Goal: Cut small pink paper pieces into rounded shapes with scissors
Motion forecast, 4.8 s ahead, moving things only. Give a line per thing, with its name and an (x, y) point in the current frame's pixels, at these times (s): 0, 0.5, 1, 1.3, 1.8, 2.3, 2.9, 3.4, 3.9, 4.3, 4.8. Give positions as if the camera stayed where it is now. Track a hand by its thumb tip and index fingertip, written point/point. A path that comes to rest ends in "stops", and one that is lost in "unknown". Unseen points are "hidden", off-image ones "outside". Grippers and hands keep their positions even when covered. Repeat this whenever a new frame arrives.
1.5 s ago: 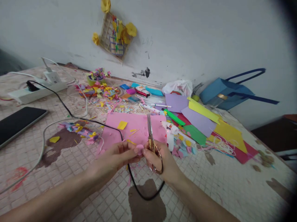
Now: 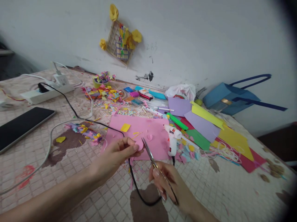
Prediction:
gold-handled scissors: (155, 165) (157, 159) (159, 153) (158, 156) (155, 171) (155, 172) (154, 170) (155, 171) (159, 174) (160, 176) (161, 180)
small round pink paper piece: (139, 145) (145, 168) (146, 161) (143, 153) (141, 148) (141, 149) (141, 149) (141, 148) (143, 151) (142, 154) (141, 158)
left hand: (140, 147)/(137, 151) (149, 169)/(144, 173) (148, 161)/(145, 166) (144, 152)/(141, 159) (142, 147)/(138, 154) (141, 148)/(138, 154) (139, 148)/(139, 153) (141, 148)/(140, 153) (143, 150)/(139, 155) (144, 153)/(140, 158) (142, 156)/(138, 160)
right hand: (152, 169)/(152, 181) (145, 170)/(148, 169) (146, 162)/(151, 168) (154, 159)/(153, 170) (154, 175)/(154, 188) (154, 176)/(155, 189) (153, 175)/(151, 187) (154, 175)/(153, 188) (158, 180)/(161, 192) (158, 183)/(165, 197) (160, 189)/(166, 204)

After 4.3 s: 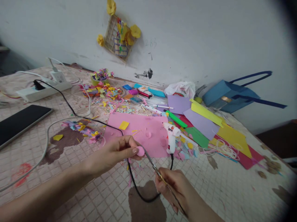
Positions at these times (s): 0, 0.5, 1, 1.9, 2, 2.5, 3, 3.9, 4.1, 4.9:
gold-handled scissors: (158, 173) (158, 177) (160, 185) (144, 161) (142, 160) (156, 146) (151, 165) (150, 166) (150, 166) (155, 169)
small round pink paper piece: (140, 151) (138, 155) (134, 163) (136, 175) (135, 176) (141, 153) (137, 145) (137, 145) (137, 145) (140, 148)
left hand: (141, 150)/(138, 156) (139, 153)/(136, 158) (136, 162)/(131, 165) (140, 175)/(138, 181) (140, 175)/(138, 181) (144, 153)/(141, 160) (138, 145)/(137, 152) (138, 146)/(137, 152) (138, 146)/(137, 152) (141, 147)/(137, 154)
right hand: (156, 180)/(163, 193) (158, 186)/(164, 200) (153, 195)/(168, 209) (139, 175)/(142, 175) (140, 174)/(143, 175) (143, 152)/(147, 160) (151, 169)/(149, 183) (148, 170)/(151, 184) (149, 171)/(151, 184) (151, 174)/(158, 187)

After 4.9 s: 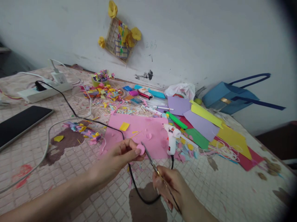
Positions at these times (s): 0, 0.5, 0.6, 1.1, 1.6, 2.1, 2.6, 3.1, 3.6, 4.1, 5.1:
gold-handled scissors: (156, 171) (159, 173) (160, 175) (163, 184) (164, 190) (164, 192) (164, 186) (162, 179) (161, 176) (158, 175) (166, 166)
small round pink paper piece: (141, 149) (141, 153) (141, 154) (140, 163) (137, 171) (135, 175) (138, 167) (142, 159) (143, 157) (141, 155) (142, 152)
left hand: (142, 149)/(138, 155) (143, 154)/(140, 158) (143, 155)/(140, 159) (142, 165)/(137, 164) (140, 174)/(135, 173) (140, 179)/(134, 178) (141, 170)/(136, 169) (146, 160)/(140, 162) (146, 156)/(142, 161) (145, 154)/(140, 160) (144, 152)/(140, 159)
right hand: (152, 176)/(159, 189) (157, 179)/(165, 193) (157, 181)/(167, 194) (155, 196)/(173, 206) (158, 205)/(176, 212) (159, 210)/(180, 211) (158, 198)/(172, 208) (166, 186)/(165, 201) (164, 184)/(164, 198) (158, 181)/(160, 193) (171, 169)/(159, 184)

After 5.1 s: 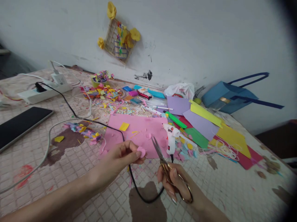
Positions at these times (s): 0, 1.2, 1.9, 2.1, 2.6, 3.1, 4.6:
gold-handled scissors: (165, 165) (160, 152) (163, 151) (164, 153) (163, 152) (157, 154) (160, 151)
small round pink paper piece: (141, 152) (144, 164) (145, 162) (144, 160) (144, 157) (145, 159) (143, 156)
left hand: (143, 151)/(139, 158) (148, 162)/(139, 169) (147, 161)/(140, 168) (147, 158)/(141, 166) (144, 157)/(140, 164) (139, 168)/(145, 168) (145, 156)/(141, 164)
right hand: (170, 168)/(159, 183) (152, 161)/(151, 165) (153, 157)/(154, 163) (153, 158)/(154, 166) (151, 157)/(153, 164) (148, 156)/(151, 170) (150, 155)/(153, 167)

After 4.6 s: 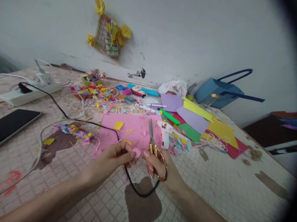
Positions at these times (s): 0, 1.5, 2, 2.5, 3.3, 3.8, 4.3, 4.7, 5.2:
gold-handled scissors: (153, 147) (135, 163) (136, 162) (137, 162) (146, 161) (151, 163) (152, 164) (154, 164) (156, 166)
small round pink paper piece: (136, 152) (125, 141) (125, 141) (126, 141) (128, 141) (130, 144) (131, 146) (131, 145) (130, 148)
left hand: (138, 153)/(134, 161) (127, 141)/(126, 147) (127, 142)/(125, 148) (127, 140)/(127, 146) (130, 139)/(128, 145) (132, 144)/(130, 148) (132, 146)/(131, 151) (132, 145)/(130, 149) (133, 147)/(130, 152)
right hand: (144, 151)/(147, 162) (129, 168)/(132, 178) (129, 168)/(131, 179) (131, 167)/(134, 179) (139, 166)/(149, 176) (147, 170)/(158, 177) (148, 173)/(161, 180) (149, 173)/(163, 179) (150, 173)/(166, 180)

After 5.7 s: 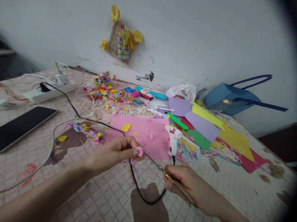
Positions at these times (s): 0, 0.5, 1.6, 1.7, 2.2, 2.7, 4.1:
gold-handled scissors: (165, 173) (166, 173) (154, 167) stops
small round pink paper piece: (140, 152) (140, 152) (139, 144) stops
left hand: (143, 152)/(139, 157) (142, 153)/(139, 157) (140, 145)/(138, 149) stops
right hand: (159, 182)/(177, 190) (160, 182)/(178, 188) (157, 175)/(153, 186) (156, 177)/(152, 188) (154, 177)/(153, 187) (154, 177)/(154, 186) (151, 177)/(153, 186)

